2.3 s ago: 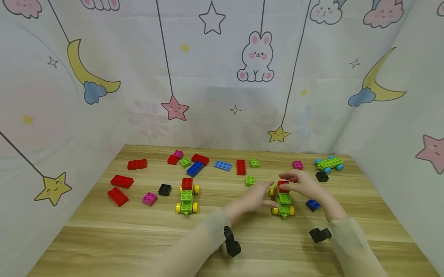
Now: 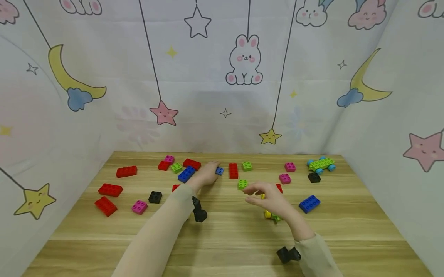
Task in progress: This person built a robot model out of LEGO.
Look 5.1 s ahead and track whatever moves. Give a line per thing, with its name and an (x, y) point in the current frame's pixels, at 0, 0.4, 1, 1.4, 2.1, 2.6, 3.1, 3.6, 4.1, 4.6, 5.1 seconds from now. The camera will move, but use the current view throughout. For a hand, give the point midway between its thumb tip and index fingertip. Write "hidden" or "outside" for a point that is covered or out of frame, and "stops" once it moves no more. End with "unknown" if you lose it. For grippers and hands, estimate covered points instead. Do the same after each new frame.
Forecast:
light blue LEGO plate: (218, 171) (217, 170) (218, 172) (218, 173) (224, 161) (227, 158) (231, 172) (234, 188) (234, 201) (231, 214) (230, 226)
left hand: (216, 167) (215, 169) (216, 172) (216, 172) (222, 161) (226, 157) (230, 171) (232, 186) (233, 198) (230, 211) (225, 226)
right hand: (239, 194) (240, 194) (241, 194) (241, 194) (241, 192) (243, 186) (242, 183) (236, 187) (234, 201) (231, 214) (230, 226)

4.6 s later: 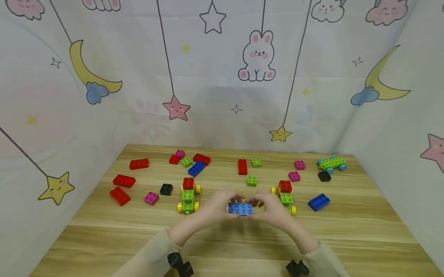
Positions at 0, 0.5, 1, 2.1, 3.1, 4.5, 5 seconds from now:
light blue LEGO plate: (240, 209) (239, 220) (235, 229) (235, 238) stops
left hand: (239, 206) (234, 220) (230, 229) (230, 237) (229, 236) (131, 181) (119, 190)
right hand: (240, 209) (239, 221) (235, 230) (237, 239) stops

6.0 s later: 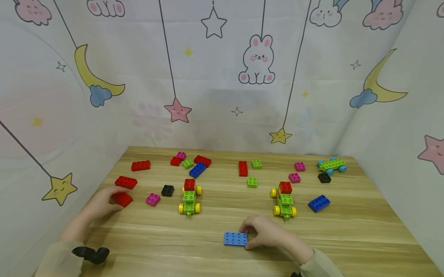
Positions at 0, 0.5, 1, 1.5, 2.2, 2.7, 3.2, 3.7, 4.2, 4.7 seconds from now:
red 2x4 LEGO brick: (121, 199) (123, 201) (133, 190) (161, 180) (206, 204) (220, 225) (225, 232) stops
left hand: (125, 199) (128, 201) (139, 190) (166, 181) (210, 204) (223, 226) (227, 232) stops

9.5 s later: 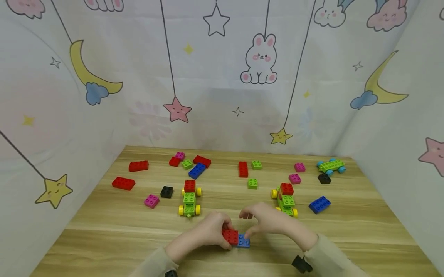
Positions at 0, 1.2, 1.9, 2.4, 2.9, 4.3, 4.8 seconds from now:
red 2x4 LEGO brick: (243, 169) (243, 169) (243, 169) (241, 169) (237, 172) (236, 172) (234, 166)
right hand: (238, 225) (236, 159) (237, 166) (236, 169) (233, 172) (230, 172) (228, 165)

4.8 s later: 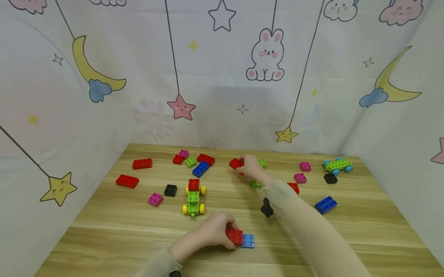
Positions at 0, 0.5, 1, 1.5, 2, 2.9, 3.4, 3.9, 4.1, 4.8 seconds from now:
red 2x4 LEGO brick: (238, 165) (239, 161) (241, 178) (251, 209) (257, 229) (255, 236) stops
right hand: (232, 164) (233, 161) (236, 178) (244, 209) (249, 229) (248, 236) (243, 236) stops

